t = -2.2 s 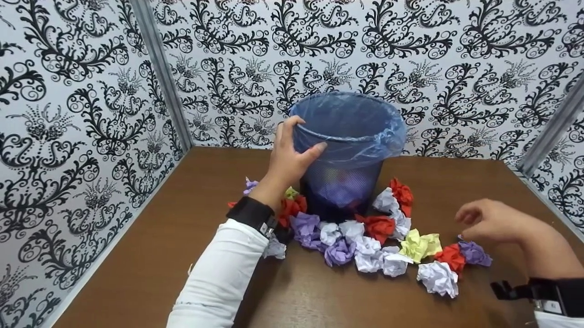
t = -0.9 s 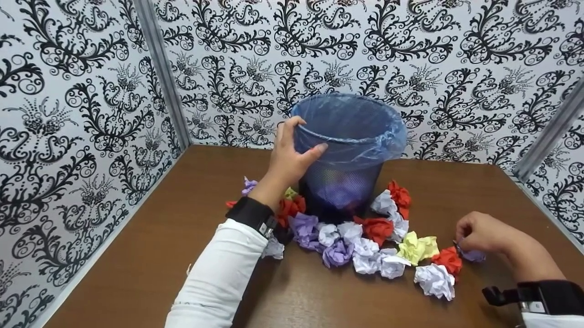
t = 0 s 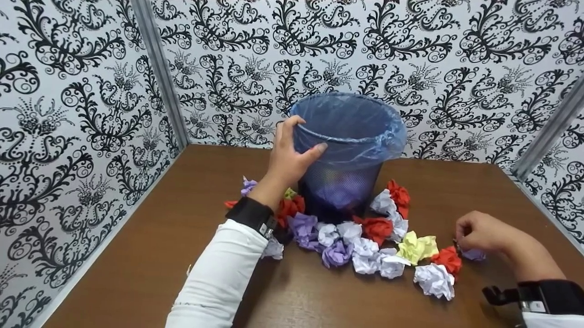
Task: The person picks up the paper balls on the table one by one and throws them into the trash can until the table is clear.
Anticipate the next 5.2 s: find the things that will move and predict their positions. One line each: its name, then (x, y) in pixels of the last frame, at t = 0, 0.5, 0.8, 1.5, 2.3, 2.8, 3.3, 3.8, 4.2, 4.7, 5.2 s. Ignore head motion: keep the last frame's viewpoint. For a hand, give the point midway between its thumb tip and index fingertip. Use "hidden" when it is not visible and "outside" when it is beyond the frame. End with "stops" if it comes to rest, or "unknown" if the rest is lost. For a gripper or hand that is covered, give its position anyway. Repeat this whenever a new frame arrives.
purple paper ball: (472, 252) (469, 241) (467, 231) (473, 153) (429, 88) (376, 74) (342, 96) hidden hidden hidden hidden
right hand: (465, 247) (466, 236) (462, 227) (463, 149) (419, 84) (370, 72) (339, 79) (347, 79) (411, 83) (412, 152) (399, 191)

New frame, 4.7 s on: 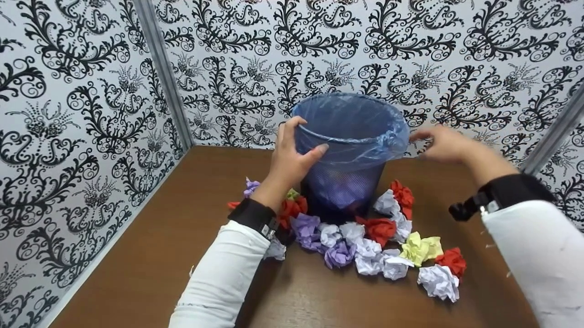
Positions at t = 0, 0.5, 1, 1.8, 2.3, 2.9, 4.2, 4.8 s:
red paper ball: (403, 197) (403, 197) (407, 202) (415, 199) (428, 158) (401, 79) hidden hidden
right hand: (415, 152) (403, 192) (406, 205) (420, 205) (431, 164) (401, 90) (363, 105) (415, 127)

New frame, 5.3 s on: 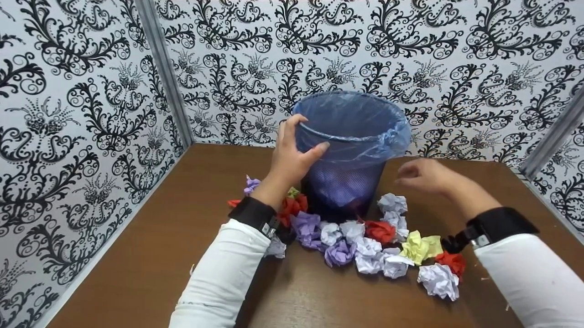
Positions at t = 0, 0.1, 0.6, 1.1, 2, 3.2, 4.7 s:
white paper ball: (392, 203) (392, 203) (398, 207) (400, 208) (424, 147) (368, 103) hidden
right hand: (398, 182) (395, 189) (394, 204) (401, 210) (422, 144) (370, 102) (434, 196)

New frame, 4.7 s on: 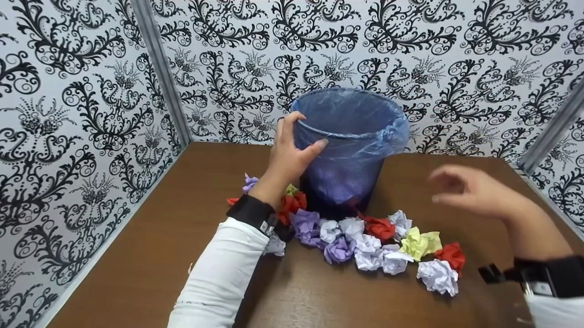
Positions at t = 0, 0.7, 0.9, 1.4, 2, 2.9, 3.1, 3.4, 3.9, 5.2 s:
red paper ball: (451, 256) (451, 255) (455, 256) (454, 256) (455, 255) (462, 209) (461, 181) (447, 125) (384, 91) (359, 181)
right hand: (432, 192) (449, 257) (452, 260) (449, 258) (451, 256) (455, 211) (455, 182) (442, 129) (381, 97) (418, 124)

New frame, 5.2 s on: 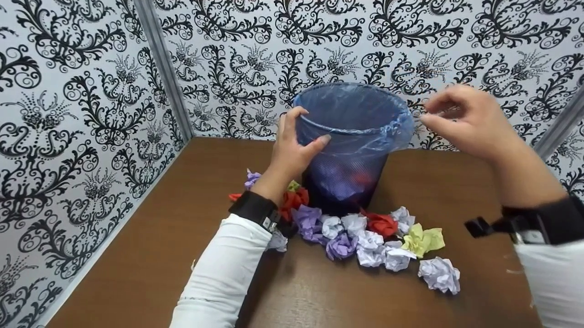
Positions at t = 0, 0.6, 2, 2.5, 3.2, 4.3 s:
yellow paper ball: (422, 240) (422, 240) (432, 240) (434, 231) (445, 167) (381, 98)
right hand: (423, 119) (421, 221) (434, 241) (434, 231) (443, 167) (382, 96)

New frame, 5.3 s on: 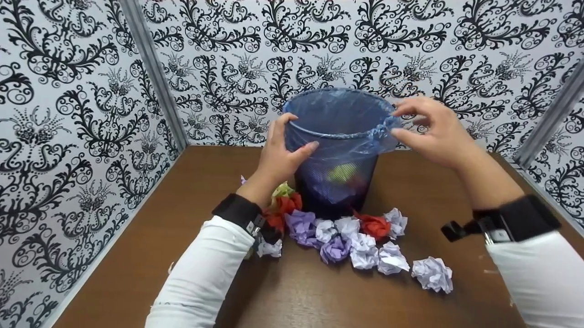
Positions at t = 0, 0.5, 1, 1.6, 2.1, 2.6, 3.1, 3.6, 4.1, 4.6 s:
white paper ball: (395, 221) (395, 221) (395, 221) (398, 224) (399, 224) (404, 221) (418, 210) (427, 197) (437, 151) (398, 104)
left hand: (309, 132) (308, 133) (312, 132) (319, 138) stops
right hand: (394, 128) (404, 185) (395, 222) (395, 232) (400, 232) (406, 226) (420, 214) (428, 201) (436, 154) (399, 110)

